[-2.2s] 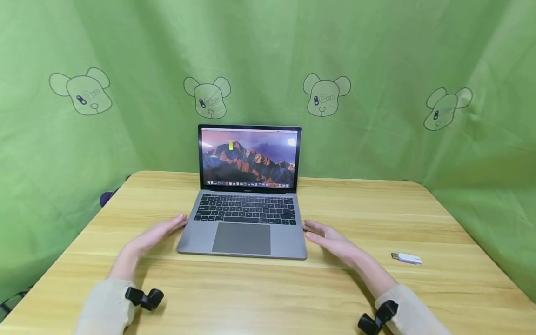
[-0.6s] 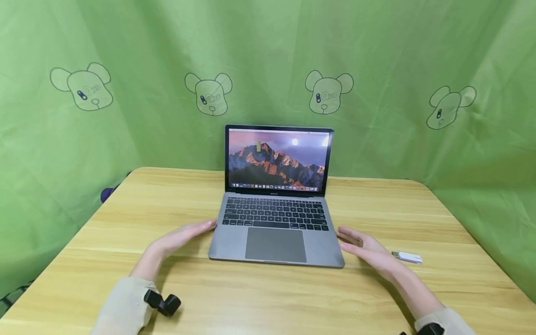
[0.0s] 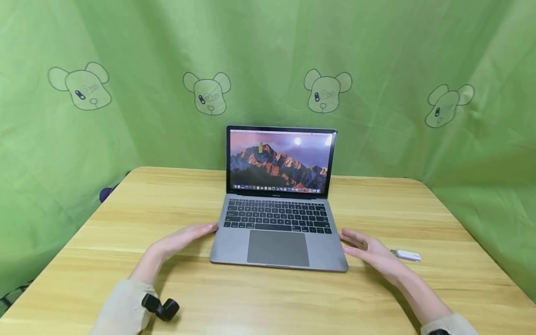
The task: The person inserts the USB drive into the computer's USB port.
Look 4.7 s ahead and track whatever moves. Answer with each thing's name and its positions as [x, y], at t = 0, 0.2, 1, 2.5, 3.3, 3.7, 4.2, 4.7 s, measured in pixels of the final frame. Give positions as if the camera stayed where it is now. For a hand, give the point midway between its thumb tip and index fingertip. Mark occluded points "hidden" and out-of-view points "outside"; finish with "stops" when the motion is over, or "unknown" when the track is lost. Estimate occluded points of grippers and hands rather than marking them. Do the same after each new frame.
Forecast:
white USB drive: [406, 255] [406, 255] [406, 255] [406, 255] [398, 242] [398, 243] [390, 236] [376, 225]

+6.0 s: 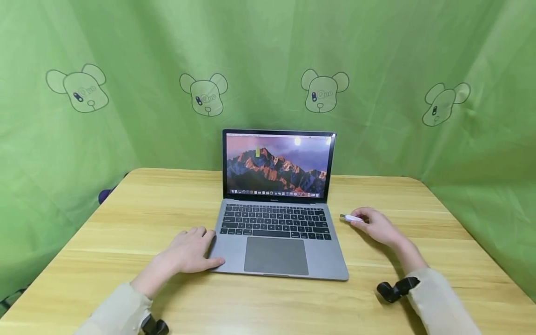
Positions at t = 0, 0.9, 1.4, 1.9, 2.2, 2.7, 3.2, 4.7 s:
white USB drive: [352, 219] [342, 216] stops
right hand: [362, 218] [353, 215] [353, 216] [352, 218] [352, 217] stops

